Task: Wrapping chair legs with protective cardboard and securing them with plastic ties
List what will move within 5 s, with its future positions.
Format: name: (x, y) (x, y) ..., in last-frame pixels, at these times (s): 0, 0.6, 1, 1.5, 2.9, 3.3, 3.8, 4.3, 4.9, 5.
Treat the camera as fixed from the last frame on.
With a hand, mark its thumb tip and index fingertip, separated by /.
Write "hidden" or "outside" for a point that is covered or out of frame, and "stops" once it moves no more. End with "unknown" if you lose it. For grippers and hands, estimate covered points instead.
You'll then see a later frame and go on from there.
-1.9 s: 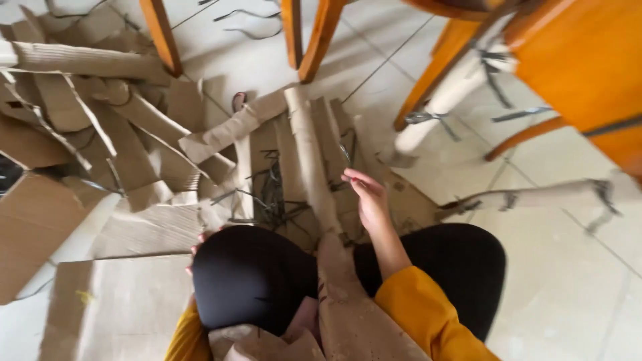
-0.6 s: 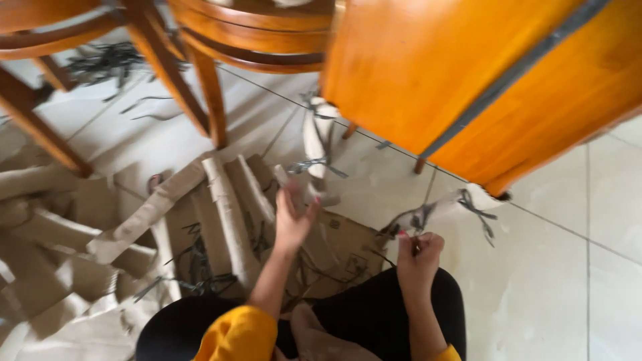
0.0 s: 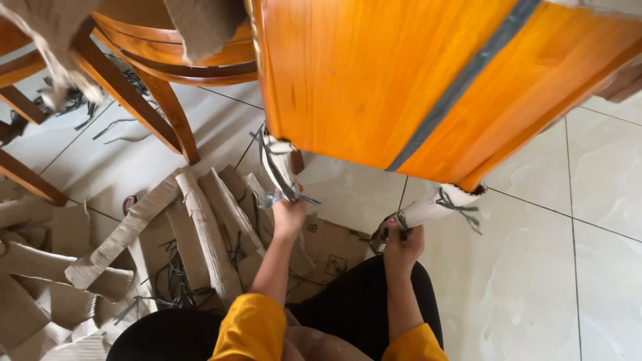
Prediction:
orange wooden cabinet with cardboard wrapping: (411, 85) (399, 106) (281, 133) stops
dark plastic tie: (400, 232) (405, 236) (376, 276) (345, 269) (297, 209) (262, 211) (257, 205) (257, 238) (274, 240) (270, 239)
left hand: (299, 195)/(304, 193) (304, 221)/(294, 211) (300, 263)/(280, 241) (283, 277)/(283, 257) (280, 236)/(276, 225) (252, 213)/(255, 211) (255, 200)/(258, 200) (246, 243)/(253, 239) (259, 247)/(270, 245) (270, 247)/(280, 246)
right hand: (392, 221)/(402, 217) (393, 228)/(412, 221) (363, 261)/(339, 267) (318, 247)/(307, 242) (296, 196)/(292, 192) (262, 184)/(258, 176) (269, 177)/(264, 174) (261, 225)/(265, 225) (279, 234)/(281, 233) (275, 236)/(276, 235)

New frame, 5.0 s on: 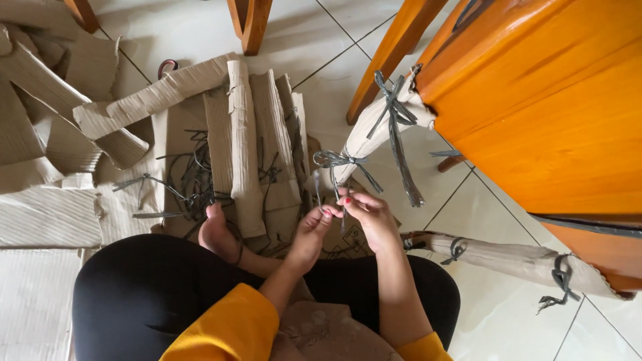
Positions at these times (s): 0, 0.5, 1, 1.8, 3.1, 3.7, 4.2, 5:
dark plastic tie: (334, 199) (342, 204) (348, 200) (339, 181) (342, 189) (340, 191) (343, 185) (352, 178)
left hand: (331, 207)/(341, 212) (346, 194)/(339, 186) (341, 189)/(336, 185) (340, 191)/(342, 187) (325, 187)/(330, 193) (319, 169)/(328, 180) (310, 166)/(315, 174) (348, 184)/(339, 183)
right hand: (342, 199)/(340, 197) (347, 207)/(349, 202) (366, 206)/(363, 201) (346, 180)/(346, 178) (372, 184)/(367, 191) (349, 202)/(355, 197) (366, 174)/(363, 174) (369, 178)/(373, 180)

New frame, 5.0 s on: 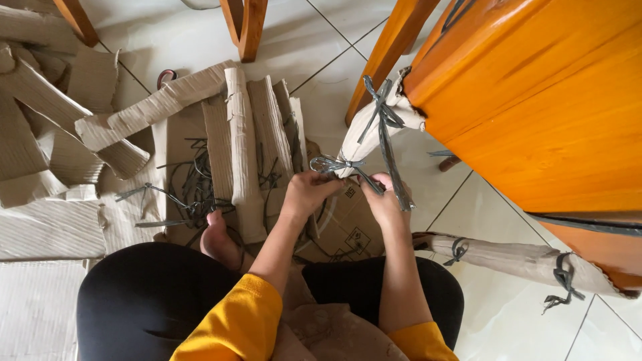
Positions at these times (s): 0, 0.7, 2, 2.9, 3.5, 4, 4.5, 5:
dark plastic tie: (346, 178) (339, 198) (343, 182) (341, 181) (339, 178) hidden hidden hidden
dark plastic tie: hidden hidden hidden hidden hidden hidden (267, 190) (303, 216)
left hand: (342, 185)/(333, 184) (338, 182)/(335, 178) (337, 186)/(336, 181) (329, 183)/(328, 178) (316, 214)/(297, 195) (311, 279)/(305, 258) (307, 285)/(300, 263) (314, 241)/(302, 215)
right hand: (363, 177)/(368, 180) (336, 207)/(341, 199) (349, 179)/(352, 171) (357, 175)/(362, 178) (355, 184)/(359, 192) (294, 226)/(291, 218) (276, 203)/(267, 189) (317, 209)/(313, 203)

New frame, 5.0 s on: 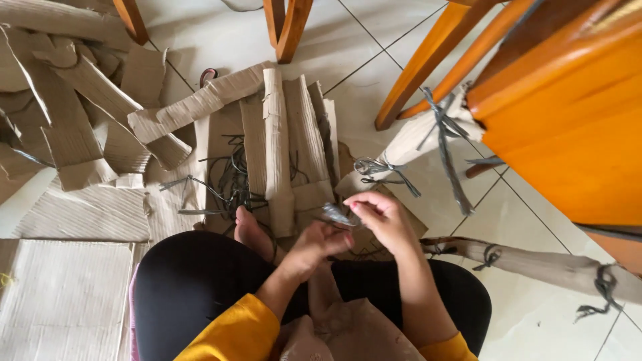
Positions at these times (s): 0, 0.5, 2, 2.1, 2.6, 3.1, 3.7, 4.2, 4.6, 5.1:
dark plastic tie: (338, 214) (381, 284) (358, 192) (361, 196) (361, 200) (349, 216) (360, 219) (366, 221) (359, 209) (348, 220)
left hand: (348, 237)/(333, 213) (340, 241)/(350, 237) (352, 196)/(358, 198) (356, 200)/(360, 201) (360, 213)/(358, 194) (358, 220)/(356, 203) (356, 229)/(354, 196) (357, 230)/(349, 192) (341, 208)/(345, 199) (353, 236)/(348, 203)
right hand: (353, 208)/(348, 202) (370, 272)/(378, 268) (368, 188)/(368, 190) (370, 185)/(369, 188) (357, 205)/(376, 188) (349, 195)/(357, 190) (362, 206)/(365, 193) (371, 232)/(364, 219) (377, 204)/(375, 203) (364, 204)/(361, 202)

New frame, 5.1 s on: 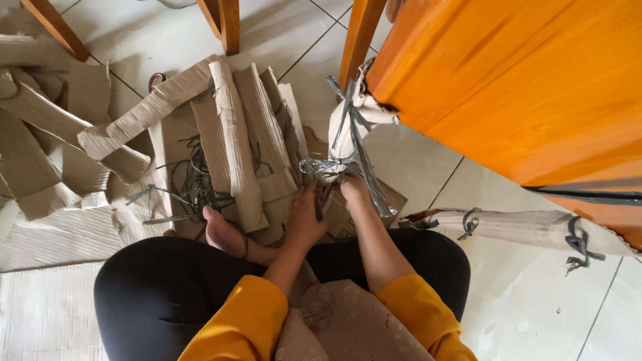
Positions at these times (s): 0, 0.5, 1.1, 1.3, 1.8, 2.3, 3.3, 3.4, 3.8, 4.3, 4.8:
orange wooden cabinet with cardboard wrapping: (517, 95) (517, 95) (517, 95) (517, 95) (517, 95) (517, 95) (517, 95) (517, 95) (517, 95) (517, 95) (572, 46)
dark plastic tie: (322, 197) (341, 178) (325, 196) (320, 217) (336, 241) (353, 251) (324, 169) (330, 168) (323, 156) (333, 156) (422, 221)
pile of corrugated cardboard strips: (237, 145) (202, 128) (191, 128) stops
left hand: (325, 212)/(315, 180) (276, 190)/(285, 167) (319, 216)/(322, 201) (321, 226)/(322, 210) (331, 245)/(334, 237) (352, 296)/(339, 296) (303, 174)/(306, 176) (316, 170)/(310, 161) (328, 156)/(322, 160) (333, 162)/(334, 151) (336, 159)/(337, 138)
right hand: (340, 177)/(337, 175) (340, 176)/(339, 173) (343, 170)/(349, 173) (358, 183)/(354, 186) (349, 264)/(346, 254) (352, 262)/(347, 257) (342, 164)/(346, 162) (349, 167)/(350, 165) (327, 149)/(338, 159) (336, 159)/(344, 176) (406, 210)/(411, 207)

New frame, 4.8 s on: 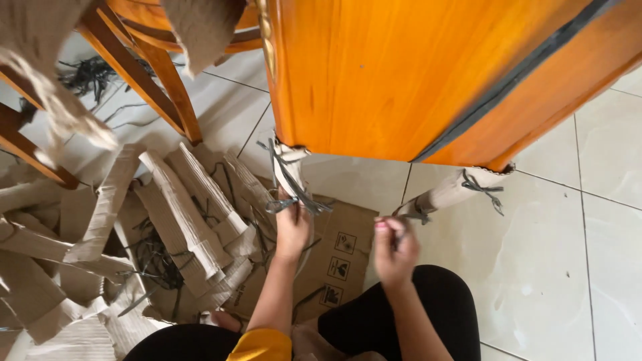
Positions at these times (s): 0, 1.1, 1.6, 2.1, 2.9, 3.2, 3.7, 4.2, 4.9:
orange wooden cabinet with cardboard wrapping: (421, 80) (510, 88) (505, 97) (511, 116) (481, 99) (484, 102) (491, 99) (467, 72) (418, 83)
dark plastic tie: (393, 231) (470, 240) (506, 259) (405, 198) (379, 143) (380, 139) (375, 143) (363, 167) (345, 189)
left hand: (305, 200)/(301, 181) (436, 250)/(433, 223) (443, 261)/(442, 222) (333, 192)/(330, 168) (356, 137)/(348, 112) (358, 129)/(352, 101) (351, 133)/(344, 107) (337, 163)/(324, 138) (327, 185)/(311, 164)
right hand: (377, 225)/(380, 221) (409, 237)/(411, 230) (443, 239)/(474, 236) (356, 183)/(375, 168) (357, 138)/(359, 122) (356, 136)/(358, 123) (353, 137)/(344, 138) (336, 165)/(328, 173) (327, 184)/(317, 192)

